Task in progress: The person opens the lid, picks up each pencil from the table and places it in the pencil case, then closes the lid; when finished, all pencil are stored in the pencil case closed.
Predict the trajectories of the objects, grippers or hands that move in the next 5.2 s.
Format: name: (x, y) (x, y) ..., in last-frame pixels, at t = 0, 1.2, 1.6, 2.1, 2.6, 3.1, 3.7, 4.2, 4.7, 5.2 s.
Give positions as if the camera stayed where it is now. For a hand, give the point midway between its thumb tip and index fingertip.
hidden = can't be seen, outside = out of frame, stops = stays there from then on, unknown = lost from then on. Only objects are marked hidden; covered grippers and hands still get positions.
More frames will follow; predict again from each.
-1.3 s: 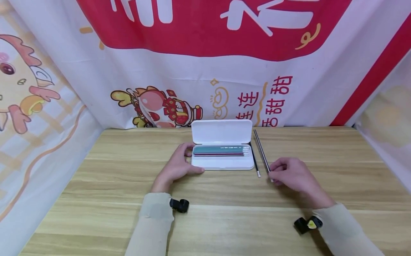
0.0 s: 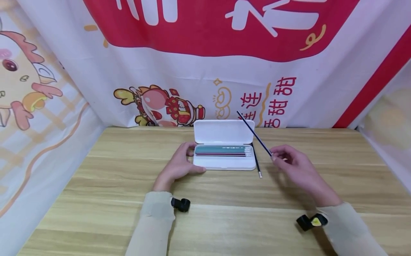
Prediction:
dark pencil with eraser: (255, 135) (230, 145) (226, 150) (222, 152) stops
right hand: (267, 153) (252, 145) (247, 148) (242, 148) (241, 149) (247, 147) (251, 153) (254, 161) (257, 166) (256, 169)

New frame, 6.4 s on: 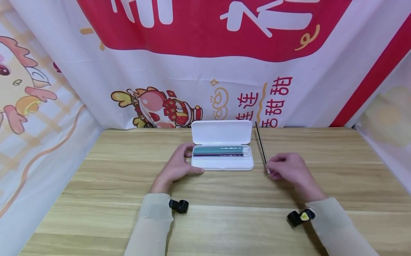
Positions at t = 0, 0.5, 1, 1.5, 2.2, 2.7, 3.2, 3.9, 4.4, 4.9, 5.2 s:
dark pencil with eraser: (262, 147) (265, 134) (254, 137) (248, 139) (233, 143) (227, 147) (221, 152) stops
right hand: (264, 165) (266, 156) (261, 158) (258, 158) (254, 150) (248, 146) (241, 148) (240, 149) (243, 146) (247, 145) (251, 141)

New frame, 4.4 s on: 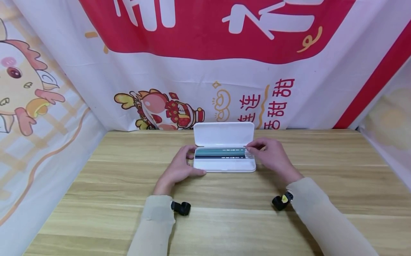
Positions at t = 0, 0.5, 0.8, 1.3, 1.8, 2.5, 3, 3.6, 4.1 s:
right hand: (245, 148) (249, 146) (253, 143) (251, 138) (254, 134) (249, 147) (247, 152) stops

